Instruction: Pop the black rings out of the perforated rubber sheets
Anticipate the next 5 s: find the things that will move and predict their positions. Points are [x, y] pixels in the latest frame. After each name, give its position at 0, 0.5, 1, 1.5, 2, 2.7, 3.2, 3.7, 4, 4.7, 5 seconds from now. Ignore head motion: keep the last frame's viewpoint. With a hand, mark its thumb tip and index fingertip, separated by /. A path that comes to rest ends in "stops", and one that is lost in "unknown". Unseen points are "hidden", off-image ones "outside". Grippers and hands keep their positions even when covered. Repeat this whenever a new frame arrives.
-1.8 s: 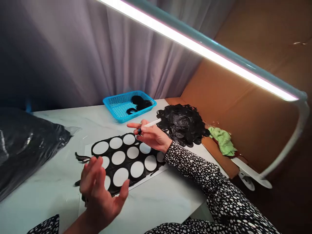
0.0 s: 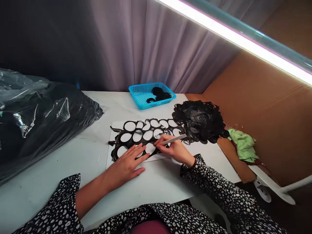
metal tweezers: [172, 140] [164, 153] [184, 125] [186, 123] [190, 121] [194, 122] [208, 118] [156, 132] [156, 134] [178, 114] [181, 130]
perforated black rubber sheet: [144, 137] [144, 139] [147, 136] [151, 133] [151, 133] [151, 133] [152, 137] [150, 139] [150, 140] [153, 139] [152, 142]
bunch of black rubber rings: [159, 135] [160, 143] [166, 137] [173, 130] [179, 126] [182, 123] [167, 125] [155, 126] [155, 126] [162, 133] [166, 136]
left hand: [143, 167]/[151, 155] [141, 170]/[150, 158] [139, 169]/[148, 159] [169, 124]/[168, 118] [167, 120]/[180, 119] [164, 127]/[168, 125] [190, 153]/[184, 140] [145, 157]/[147, 145] [145, 159]/[147, 147] [143, 160]/[148, 151] [140, 165]/[146, 158]
right hand: [158, 146]/[160, 149] [152, 156]/[151, 157] [175, 122]/[173, 124] [176, 124]/[177, 126] [182, 122]/[182, 124] [188, 120]/[189, 121] [212, 112]/[212, 116] [147, 139]/[149, 139] [146, 140]/[150, 141] [171, 112]/[171, 115] [166, 132]/[169, 133]

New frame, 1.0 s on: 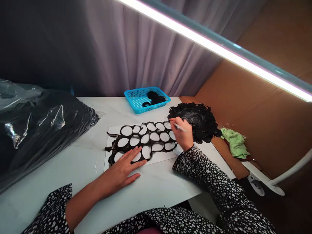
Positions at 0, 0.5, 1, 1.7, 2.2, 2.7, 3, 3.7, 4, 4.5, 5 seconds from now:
metal tweezers: [179, 127] [181, 125] [184, 123] [188, 124] [201, 120] [153, 136] [153, 138] [174, 117] [177, 132] [160, 150] [158, 151]
perforated black rubber sheet: [145, 140] [148, 137] [148, 137] [148, 137] [149, 141] [148, 142] [147, 144] [150, 143] stops
bunch of black rubber rings: [163, 140] [169, 132] [174, 128] [177, 126] [163, 128] [152, 130] [152, 130] [159, 136] [163, 139] [158, 144] [156, 144]
left hand: [137, 174]/[146, 163] [165, 127]/[164, 121] [163, 124]/[175, 122] [161, 130]/[165, 128] [187, 154]/[181, 142] [143, 161]/[145, 149] [143, 164]/[145, 151] [141, 164]/[146, 155] [138, 170]/[144, 162] [141, 177]/[146, 164] [141, 177]/[145, 164]
right hand: [171, 125]/[169, 127] [171, 127]/[173, 129] [177, 125]/[178, 126] [182, 122]/[183, 123] [203, 114]/[204, 118] [144, 143]/[147, 143] [144, 145]/[147, 145] [167, 116]/[167, 119] [162, 135]/[166, 136] [148, 161]/[150, 161] [147, 162]/[150, 162]

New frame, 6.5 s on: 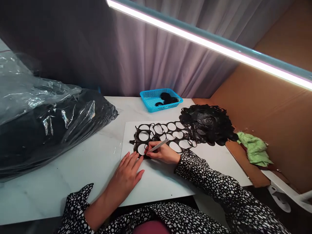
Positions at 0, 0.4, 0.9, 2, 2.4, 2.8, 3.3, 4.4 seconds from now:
metal tweezers: [158, 146] [156, 143] [155, 145] [169, 109] [157, 124] [150, 138] [167, 104] [160, 131]
perforated black rubber sheet: [163, 137] [162, 138] [162, 138] [154, 141] [156, 143] [158, 141] [152, 141] [158, 145]
left hand: [143, 168]/[145, 158] [143, 166]/[143, 157] [142, 166]/[143, 157] [137, 168]/[143, 159] [138, 157]/[141, 147] [141, 156]/[141, 148] [138, 156]/[140, 147] [150, 133]/[148, 131]
right hand: [146, 155]/[150, 155] [145, 154]/[149, 154] [145, 154]/[149, 154] [162, 111]/[165, 113] [146, 133]/[150, 132] [141, 144]/[144, 144] [158, 109]/[160, 110] [149, 138]/[153, 137]

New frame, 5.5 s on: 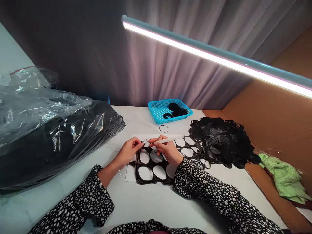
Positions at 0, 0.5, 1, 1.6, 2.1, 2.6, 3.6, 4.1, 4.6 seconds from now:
metal tweezers: [165, 140] [166, 144] [239, 139] [213, 145] [221, 147] [250, 169] [204, 128] [174, 103] [216, 124]
perforated black rubber sheet: [161, 161] [163, 159] [165, 158] [165, 158] [165, 158] [171, 155] [215, 146] stops
bunch of black rubber rings: hidden hidden [214, 140] [194, 149] [202, 146] [221, 171] [178, 135] [166, 113] [167, 112]
single black rubber ring: [164, 129] [164, 129] [164, 129] [184, 137] hidden hidden hidden hidden hidden
left hand: [145, 144]/[141, 146] [147, 147]/[143, 142] [152, 131]/[154, 131] [180, 134]/[180, 136] [176, 141]/[175, 139] [173, 162]/[173, 156] [183, 131]/[180, 122] [168, 107]/[165, 106] [167, 109]/[165, 107]
right hand: [154, 143]/[160, 144] [152, 146]/[156, 149] [217, 132]/[220, 137] [202, 144]/[202, 145] [215, 143]/[215, 144] [233, 176]/[238, 180] [193, 137]/[193, 135] [166, 112]/[170, 108] [205, 125]/[201, 127]

